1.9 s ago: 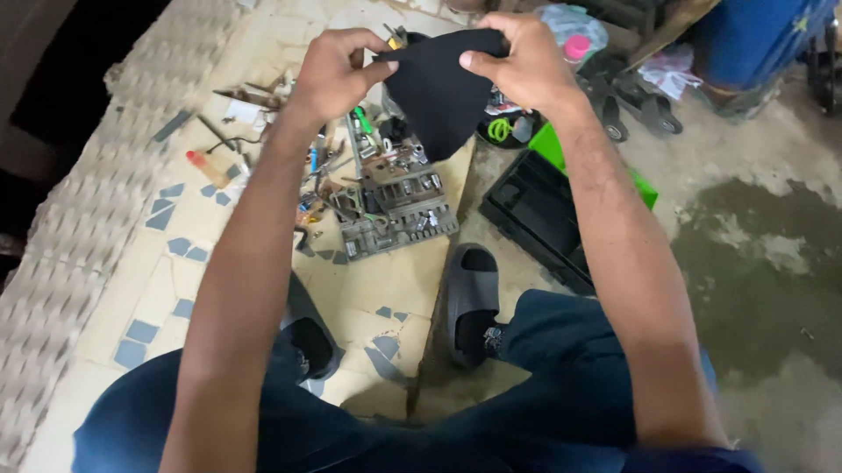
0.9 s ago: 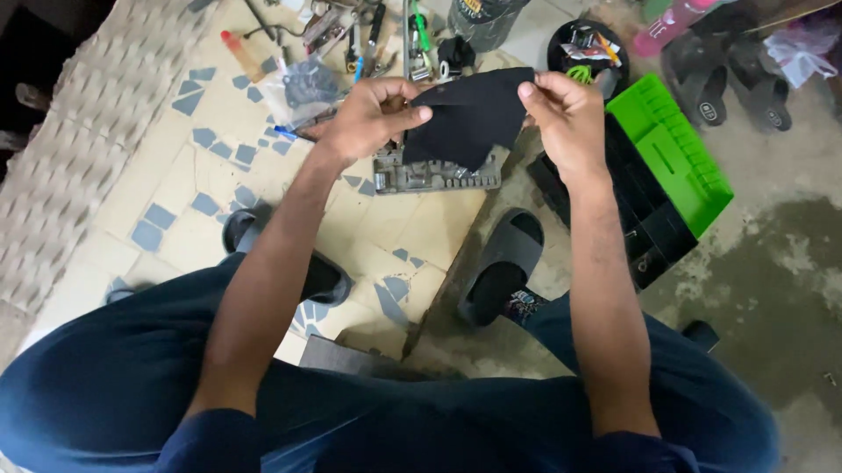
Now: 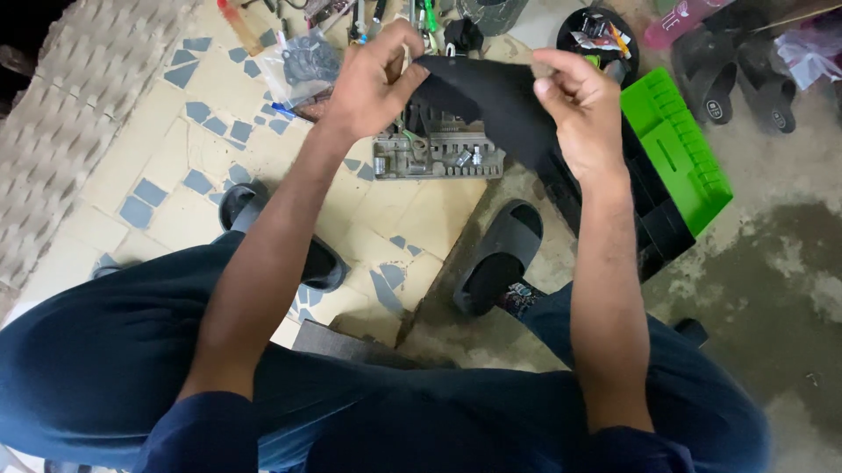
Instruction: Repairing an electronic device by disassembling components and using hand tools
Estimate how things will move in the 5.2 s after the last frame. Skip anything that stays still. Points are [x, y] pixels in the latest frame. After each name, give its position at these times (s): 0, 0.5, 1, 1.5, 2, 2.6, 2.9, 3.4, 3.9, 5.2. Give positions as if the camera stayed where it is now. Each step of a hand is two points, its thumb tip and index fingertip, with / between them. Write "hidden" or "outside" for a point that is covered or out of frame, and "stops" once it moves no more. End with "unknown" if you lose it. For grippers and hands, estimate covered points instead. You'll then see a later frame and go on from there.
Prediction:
black cloth: [489, 102] [469, 94] [463, 89] [481, 94] [492, 131] [487, 120] [494, 118] [476, 148] [478, 112] [438, 112]
left hand: [423, 67]/[418, 57] [418, 55]/[401, 59] [419, 57]/[407, 54] [412, 67]/[414, 54] [468, 153]/[469, 152] [414, 79]/[433, 92] [413, 63]/[425, 49] [445, 138]/[451, 136] [461, 117]/[460, 108] [416, 88]/[424, 53]
right hand: [536, 82]/[532, 58] [511, 116]/[514, 60] [526, 76]/[531, 60] [544, 72]/[543, 65] [537, 80]/[529, 73] [501, 116]/[516, 83] [523, 99]/[515, 86] [533, 169]/[483, 133] [491, 100]/[504, 72] [420, 116]/[431, 103]

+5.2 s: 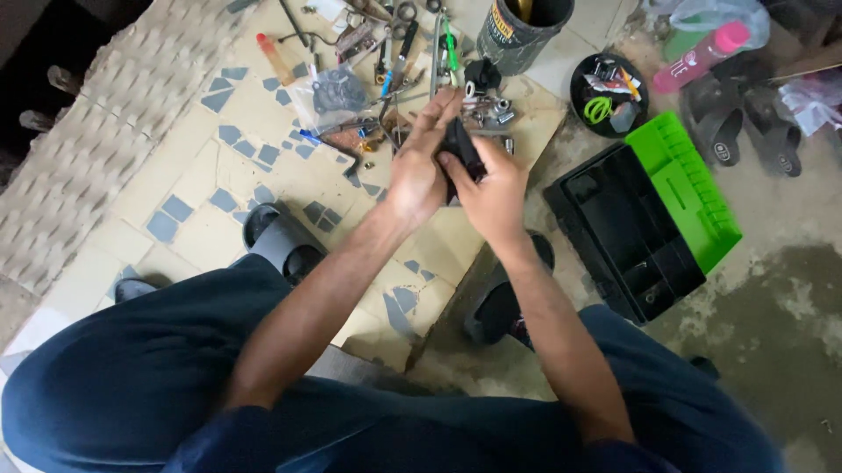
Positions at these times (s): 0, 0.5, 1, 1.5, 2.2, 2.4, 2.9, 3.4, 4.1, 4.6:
black cloth: [462, 150] [477, 155] [440, 124] [454, 50] [562, 59] [562, 69] [557, 7] [539, 42] [505, 62] [483, 57]
left hand: [442, 126]/[451, 95] [470, 135]/[470, 123] [421, 87]/[431, 76] outside [549, 39]/[551, 13] [558, 30]/[541, 38] outside/[530, 15] outside/[519, 37] [489, 20]/[476, 46] [467, 35]/[454, 25]
right hand: [446, 153]/[457, 142] [479, 137]/[484, 122] [453, 71]/[447, 108] outside [585, 8]/[566, 32] [582, 26]/[565, 29] outside [549, 8]/[544, 2] [503, 36]/[505, 30] [477, 33]/[478, 43]

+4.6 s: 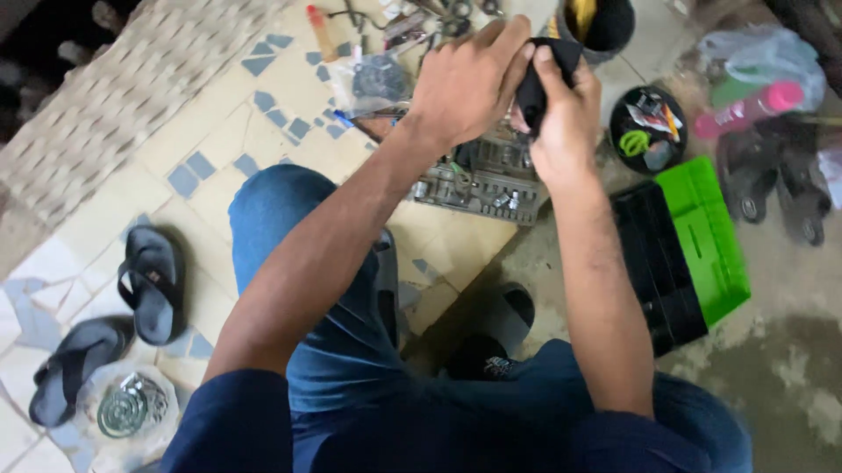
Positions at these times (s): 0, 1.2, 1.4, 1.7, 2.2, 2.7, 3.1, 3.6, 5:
black cloth: [542, 79] [383, 110] [374, 117] [380, 83] [390, 95] [467, 94] [525, 105] [622, 149] [586, 124]
left hand: [533, 56]/[521, 43] [362, 66]/[365, 87] [346, 67]/[355, 79] [367, 73]/[363, 77] [373, 64]/[360, 73] [459, 78]/[446, 78] [519, 60]/[503, 99] [615, 138]/[606, 129] [565, 114]/[555, 125]
right hand: [541, 54]/[540, 63] [372, 76]/[386, 77] [363, 90]/[368, 89] [389, 52]/[391, 68] [391, 71]/[399, 59] [471, 69]/[465, 70] [534, 89]/[540, 78] [628, 131]/[620, 129] [600, 106]/[581, 110]

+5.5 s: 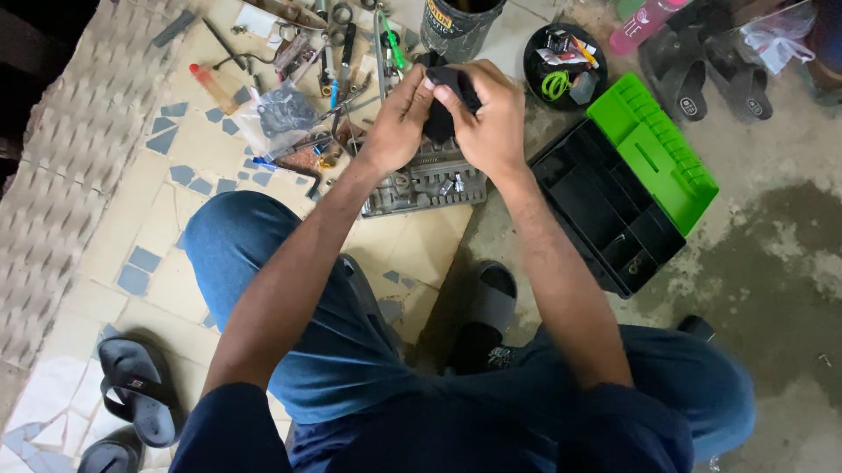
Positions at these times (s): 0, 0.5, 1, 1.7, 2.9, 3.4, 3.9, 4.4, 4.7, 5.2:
black cloth: [449, 100] [470, 86] [462, 98] [454, 100] [442, 153] [411, 145] stops
small dark metal part: hidden [437, 74] [435, 80] hidden [401, 98] [436, 99] [510, 170] [570, 230] [583, 237] hidden
small metal ring: hidden hidden hidden hidden hidden hidden [546, 171] [626, 253] [617, 254] hidden
left hand: [432, 81]/[438, 94] [427, 73]/[434, 81] [434, 87]/[432, 89] [433, 81]/[431, 76] [404, 104]/[412, 98] [438, 107]/[444, 75] [528, 163]/[535, 144] [573, 240]/[575, 231] [580, 246]/[587, 237] [582, 244]/[589, 236]
right hand: [436, 84]/[444, 77] [462, 67]/[458, 44] [455, 70]/[451, 73] [443, 81]/[446, 64] [436, 146]/[441, 139] [444, 119]/[444, 96] [539, 179]/[545, 166] [622, 259]/[630, 249] [615, 257]/[618, 251] [618, 251]/[619, 256]

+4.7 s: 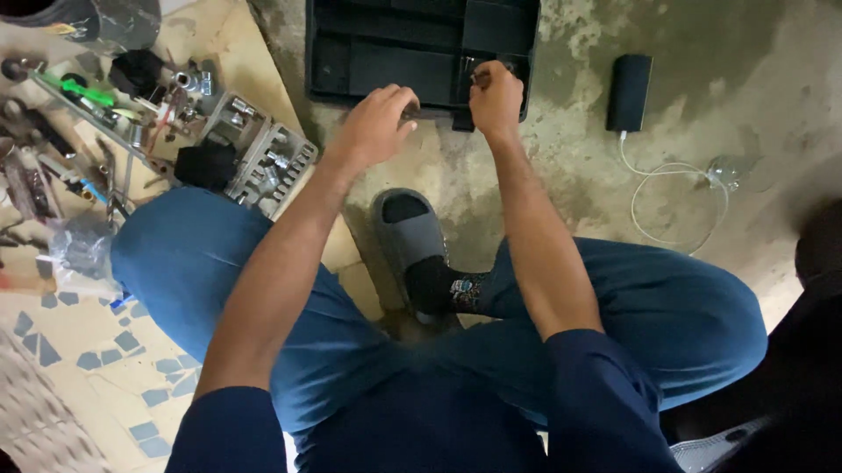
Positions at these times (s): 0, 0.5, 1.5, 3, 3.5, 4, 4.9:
small dark metal part: [410, 112] hidden hidden [213, 175] hidden hidden hidden
left hand: [415, 124]/[415, 107] [426, 110]/[426, 95] [416, 115]/[418, 93] [216, 197]/[213, 215] [160, 250]/[160, 256] [129, 196]/[139, 186] [137, 164]/[126, 139]
right hand: [478, 82]/[476, 73] [479, 70]/[484, 74] [477, 75]/[480, 76] [225, 170]/[216, 166] [186, 202]/[185, 200] [147, 126]/[143, 117] [137, 91]/[129, 95]

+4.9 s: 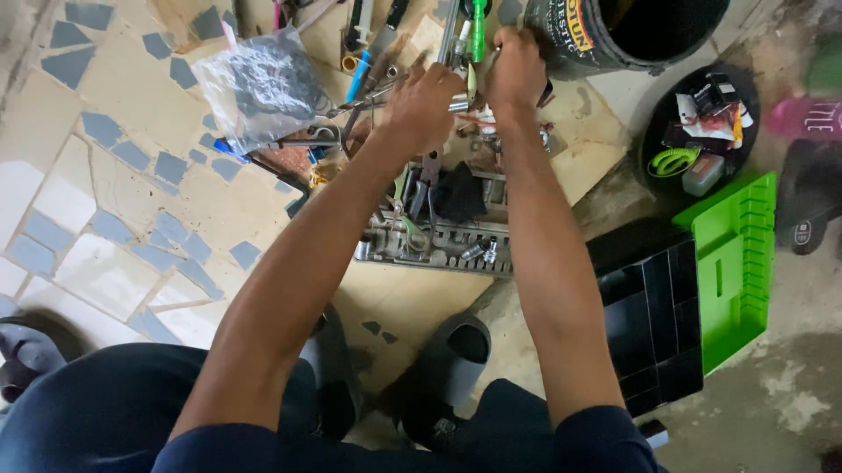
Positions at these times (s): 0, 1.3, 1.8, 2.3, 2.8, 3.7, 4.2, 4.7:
small dark metal part: hidden [556, 380] outside outside [463, 461] outside outside outside
left hand: [440, 112]/[463, 86] [548, 383]/[582, 390] outside outside outside/[454, 437] [445, 437]/[435, 425] outside outside/[434, 451]
right hand: [504, 52]/[496, 43] [550, 396]/[575, 360] outside outside/[486, 472] [488, 471]/[471, 456] outside/[472, 437] outside outside

